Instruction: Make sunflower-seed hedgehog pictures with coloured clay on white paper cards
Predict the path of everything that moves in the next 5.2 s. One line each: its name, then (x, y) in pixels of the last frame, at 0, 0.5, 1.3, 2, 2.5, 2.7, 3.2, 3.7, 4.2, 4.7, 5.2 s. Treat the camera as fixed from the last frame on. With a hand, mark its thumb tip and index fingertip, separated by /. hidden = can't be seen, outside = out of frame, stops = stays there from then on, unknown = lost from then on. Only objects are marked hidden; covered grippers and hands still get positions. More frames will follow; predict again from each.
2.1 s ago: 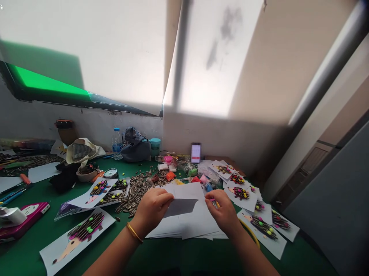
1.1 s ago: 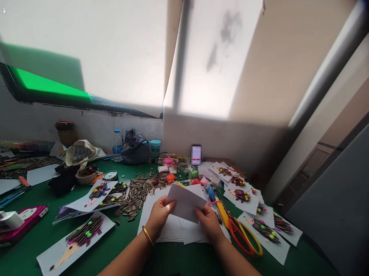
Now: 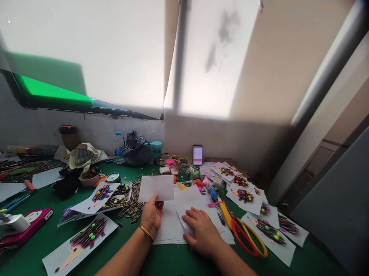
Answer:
small white paper card: (157, 189) (163, 186) (175, 194) (175, 195) (175, 195) (174, 195) (173, 194) (175, 191) (174, 192) (174, 194) (182, 202)
yellow utility knife: (225, 214) (225, 214) (222, 207) (222, 205) (212, 198) (199, 209) (199, 212) (200, 212) (201, 212) (200, 212) (205, 212)
large white paper sheet: (193, 209) (185, 211) (187, 217) stops
left hand: (158, 194)/(156, 191) (163, 192)/(165, 192) (173, 198)/(173, 195) (173, 198)/(173, 195) (173, 199)/(173, 195) (173, 199)/(172, 194) (172, 198)/(171, 194) (176, 194)/(174, 193) (175, 197)/(173, 196) (175, 198)/(174, 197) (179, 204)/(179, 200)
right hand: (186, 237)/(181, 218) (195, 238)/(180, 232) (223, 211)/(223, 201) (223, 209)/(225, 194) (214, 194)/(214, 184) (200, 202)/(198, 196) (197, 204)/(196, 200) (198, 203)/(196, 200) (199, 203)/(197, 201) (199, 203)/(197, 201) (198, 206)/(202, 201)

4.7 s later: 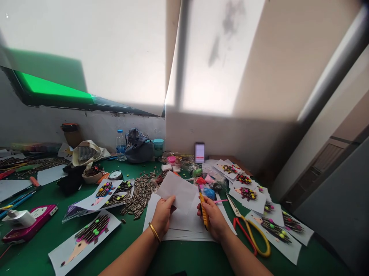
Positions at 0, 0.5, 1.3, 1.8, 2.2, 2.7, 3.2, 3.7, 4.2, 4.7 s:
small white paper card: (176, 191) (184, 199) (175, 189) (171, 188) (170, 187) (168, 187) (166, 185) stops
left hand: (177, 195)/(176, 195) (181, 201)/(181, 197) (177, 196)/(177, 192) (174, 194)/(173, 189) (173, 193)/(172, 188) (171, 191)/(169, 187) (169, 191)/(167, 186) stops
right hand: (202, 200)/(199, 198) (200, 204)/(204, 198) (204, 200)/(202, 193) (205, 201)/(199, 197) (199, 206)/(201, 198) (203, 202)/(197, 197) (197, 210)/(199, 201) (205, 201)/(198, 198) stops

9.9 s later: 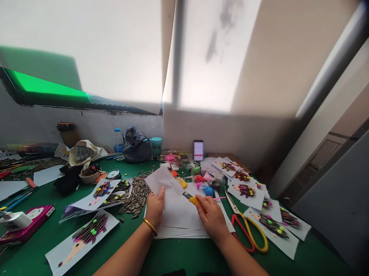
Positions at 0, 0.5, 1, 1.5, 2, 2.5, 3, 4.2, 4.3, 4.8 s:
small white paper card: (164, 186) (164, 186) (165, 186) (166, 186) (166, 186) (166, 187) (169, 189) (173, 191) stops
left hand: (164, 186)/(162, 181) (164, 185)/(161, 181) (165, 186)/(163, 182) (167, 186)/(165, 183) (167, 186)/(165, 183) (168, 186)/(165, 183) (171, 188)/(168, 185) (174, 192)/(172, 188) stops

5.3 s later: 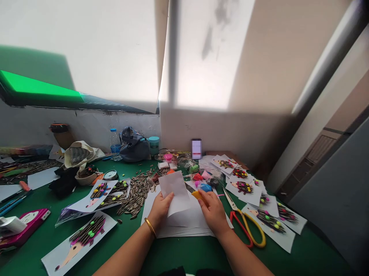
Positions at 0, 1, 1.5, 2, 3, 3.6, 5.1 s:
small white paper card: (175, 192) (178, 196) (179, 196) (180, 198) stops
left hand: (176, 193)/(174, 189) (178, 195)/(176, 193) (180, 196)/(177, 193) (180, 197)/(178, 193) (179, 198)/(178, 195) stops

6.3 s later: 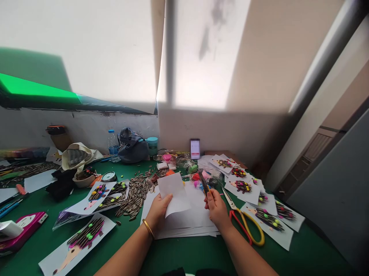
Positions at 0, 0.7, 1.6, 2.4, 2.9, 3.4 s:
small white paper card: (174, 194) (174, 194) (184, 201) (186, 200) (187, 194) (188, 191)
yellow utility knife: (206, 189) (211, 189) (218, 196) stops
left hand: (174, 194)/(173, 191) (174, 194)/(173, 190) (182, 201)/(183, 198) (173, 193)/(172, 194) stops
right hand: (208, 193)/(205, 195) (209, 194)/(210, 184) (192, 203)/(190, 204) (198, 200)/(198, 191) (201, 197)/(198, 197) (199, 198)/(198, 198)

